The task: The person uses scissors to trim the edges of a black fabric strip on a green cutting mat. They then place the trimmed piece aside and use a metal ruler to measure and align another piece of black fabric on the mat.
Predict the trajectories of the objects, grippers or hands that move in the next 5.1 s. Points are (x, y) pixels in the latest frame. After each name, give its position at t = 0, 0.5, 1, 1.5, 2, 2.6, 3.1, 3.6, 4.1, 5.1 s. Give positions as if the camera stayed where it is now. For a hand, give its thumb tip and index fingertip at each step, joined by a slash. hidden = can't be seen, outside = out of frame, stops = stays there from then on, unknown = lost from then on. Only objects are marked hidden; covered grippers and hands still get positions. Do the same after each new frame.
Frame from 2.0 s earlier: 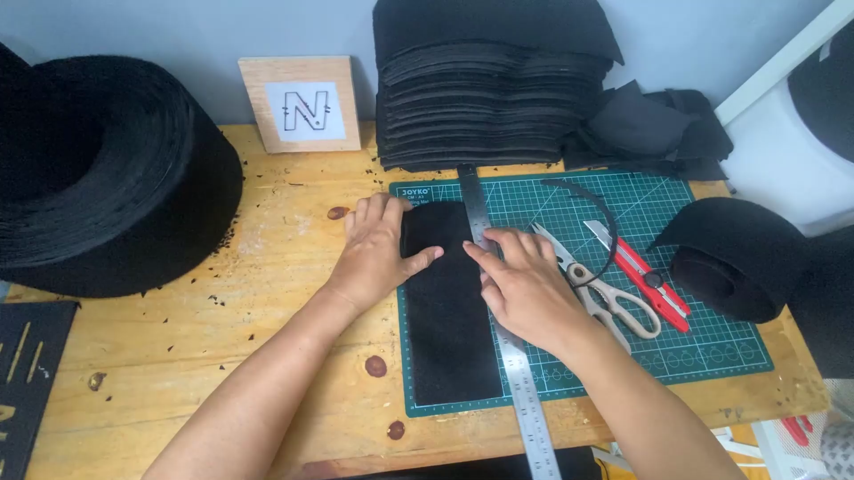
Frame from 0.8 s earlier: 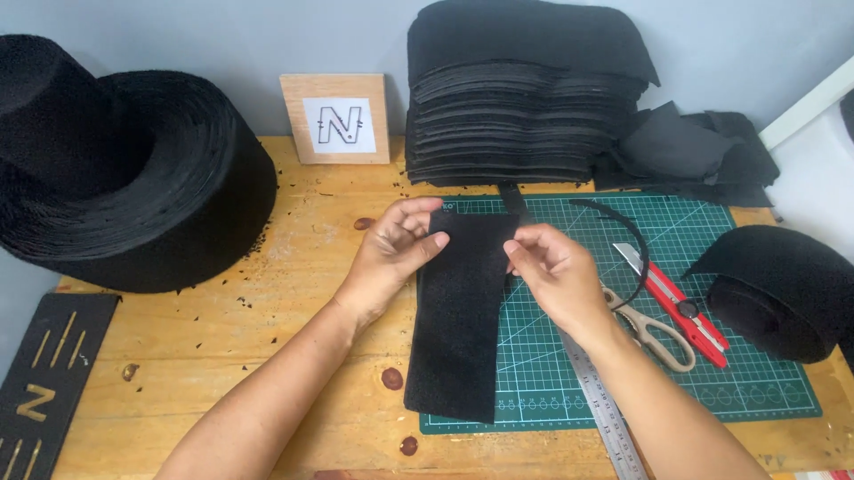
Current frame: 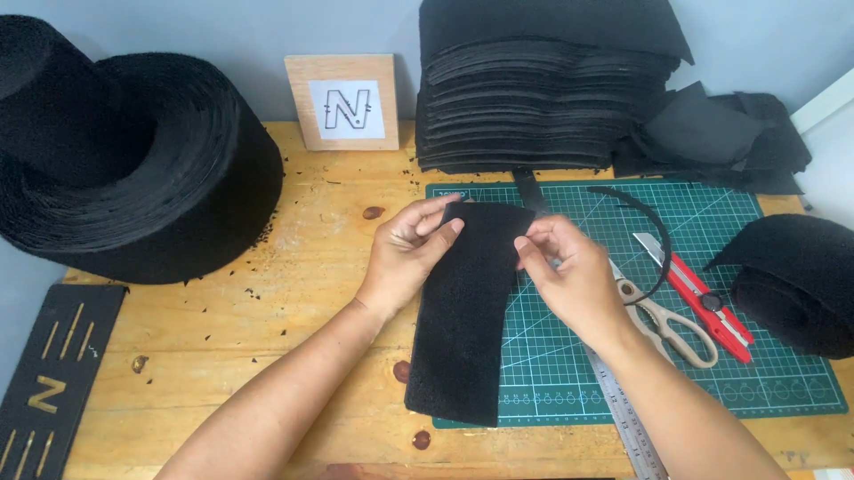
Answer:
black fabric strip: (463, 313) (457, 327) (454, 314) (452, 316) (452, 320) (443, 310) (439, 311) (440, 319) (469, 336) (440, 337)
beige-handled scissors: (646, 307) (646, 307) (646, 307) (646, 307) (645, 307) (645, 322) (659, 305) (586, 221) (573, 201) (523, 196)
left hand: (455, 228)/(452, 199) (467, 231)/(473, 216) (460, 220)/(460, 209) (455, 218)/(455, 212) (463, 223)/(463, 215) (444, 210)/(441, 203) (441, 209)/(442, 199) (451, 216)/(450, 199) (473, 243)/(474, 226) (459, 227)/(459, 213)
right hand: (522, 245)/(519, 238) (523, 247)/(527, 239) (648, 236)/(661, 255) (583, 385)/(591, 337) (657, 336)/(666, 310) (662, 337)/(659, 335) (675, 332)/(660, 307) (581, 260)/(567, 223) (518, 241)/(528, 220) (576, 256)/(523, 190)

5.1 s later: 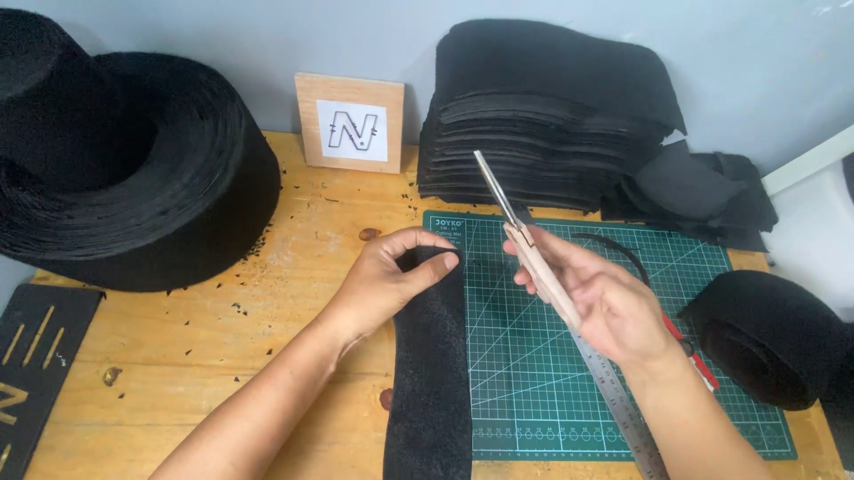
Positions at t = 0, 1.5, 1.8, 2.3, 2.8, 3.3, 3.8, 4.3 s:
beige-handled scissors: (527, 247) (492, 296) (493, 294) (495, 297) (494, 298) stops
right hand: (567, 302)/(520, 232) (492, 343)/(489, 276) (493, 344)/(489, 276) (503, 346)/(482, 294) (502, 344)/(481, 291) (502, 343)/(481, 289) (491, 339)/(480, 282) (487, 339)/(482, 280)

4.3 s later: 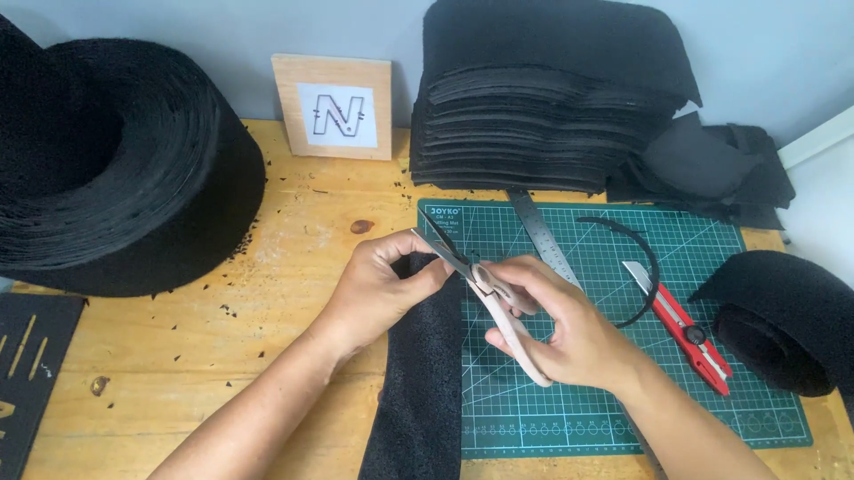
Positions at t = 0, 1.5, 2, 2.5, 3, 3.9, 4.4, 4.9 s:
black fabric strip: (422, 373) (422, 376) (422, 376) (448, 352) (454, 280) (409, 310) (408, 307) (426, 333)
beige-handled scissors: (487, 288) (489, 289) (489, 291) (517, 258) (520, 249) (513, 251) (521, 249) (501, 267)
left hand: (455, 269)/(460, 253) (458, 266)/(462, 255) (459, 269)/(464, 256) (446, 238)/(446, 229) (385, 187)/(396, 170) (464, 292)/(472, 272) (478, 297)/(474, 272) (474, 280)/(486, 269)
right hand: (487, 336)/(479, 273) (488, 329)/(474, 274) (490, 328)/(476, 276) (497, 307)/(491, 260) (510, 300)/(514, 250) (501, 299)/(506, 242) (500, 297)/(511, 240) (486, 312)/(493, 258)

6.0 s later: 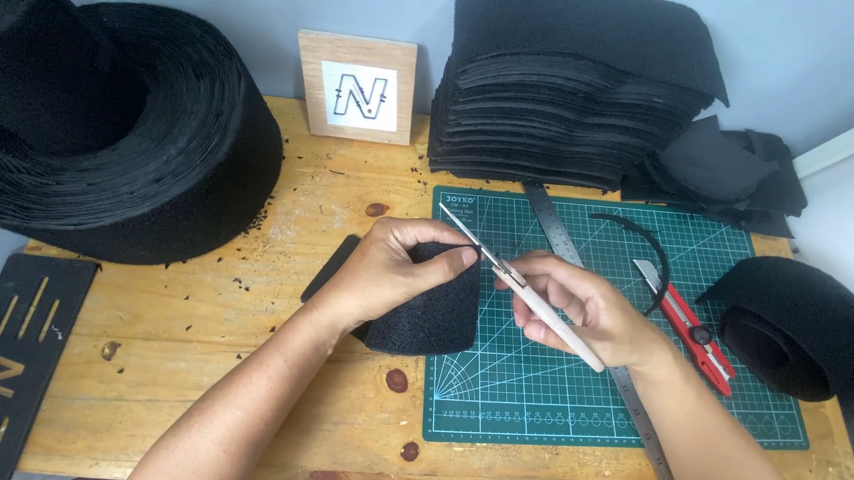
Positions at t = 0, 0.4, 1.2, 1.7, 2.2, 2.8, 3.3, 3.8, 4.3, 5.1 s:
right hand: (524, 331)/(499, 276) (521, 335)/(496, 274) (512, 323)/(502, 265) (512, 323)/(502, 265) (510, 324)/(496, 268) (508, 328)/(488, 273) (505, 326)/(487, 273) (502, 325)/(486, 275) stops

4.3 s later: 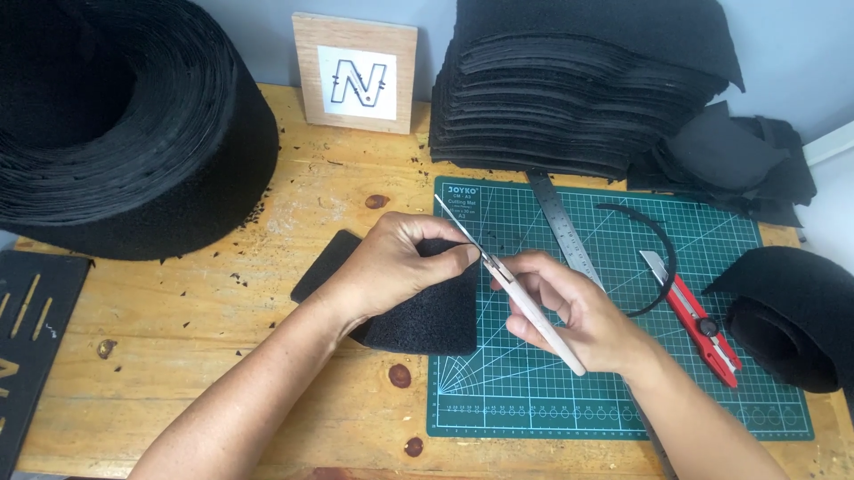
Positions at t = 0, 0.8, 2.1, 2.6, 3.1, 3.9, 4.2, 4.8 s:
black fabric strip: (418, 313) (419, 314) (420, 294) (356, 284) (338, 287) (471, 317) (499, 302) (564, 304)
beige-handled scissors: (508, 280) (507, 282) (539, 245) (548, 286) (593, 283) (729, 312) (729, 314) outside
green cutting mat: (615, 305) (615, 305) (615, 305) (615, 305) (623, 316) (631, 318) stops
left hand: (473, 252)/(484, 246) (475, 256)/(486, 246) (475, 236)/(489, 228) (467, 306)/(473, 291) (461, 302)/(468, 283) (527, 261)/(525, 275) (527, 200)/(532, 192) (567, 238)/(556, 190)
right hand: (503, 321)/(488, 271) (502, 320)/(487, 268) (536, 284)/(546, 234) (554, 323)/(544, 264) (549, 321)/(547, 267) (647, 323)/(644, 291) (653, 331)/(652, 287) (596, 291)/(588, 274)

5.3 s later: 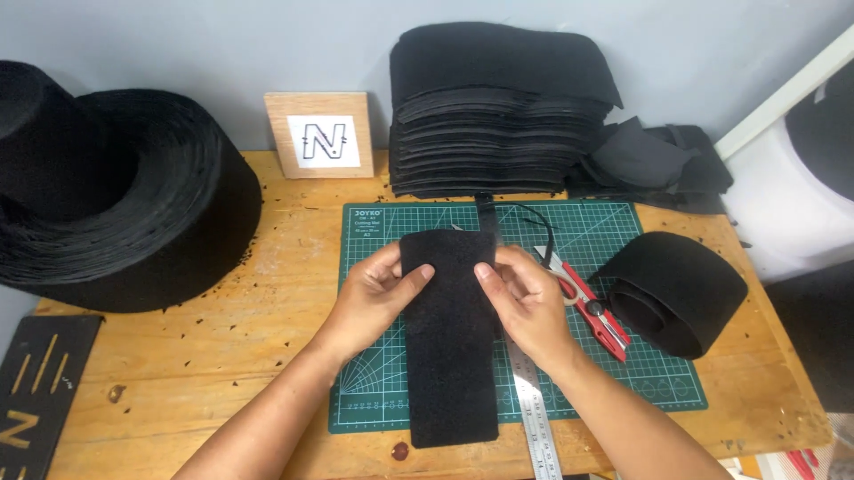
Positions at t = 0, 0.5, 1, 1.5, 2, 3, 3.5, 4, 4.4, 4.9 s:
black fabric strip: (450, 337) (449, 309) (416, 256) (406, 243) (404, 244) (428, 228) (439, 225) (457, 227) (493, 172) (509, 47)
left hand: (432, 272)/(440, 244) (437, 271)/(444, 261) (388, 229)/(395, 219) (368, 217)/(380, 211) (351, 210)/(353, 197) (339, 222)/(339, 198) (340, 213)/(346, 202) (355, 217)/(363, 209) (376, 184)/(381, 185) (400, 48)/(391, 25)
right hand: (480, 270)/(473, 255) (499, 264)/(498, 243) (459, 308)/(456, 278) (471, 299)/(464, 271) (474, 292)/(468, 267) (523, 241)/(527, 229) (537, 231)/(549, 222) (571, 221)/(570, 206) (617, 168)/(608, 158) (626, 35)/(612, 25)

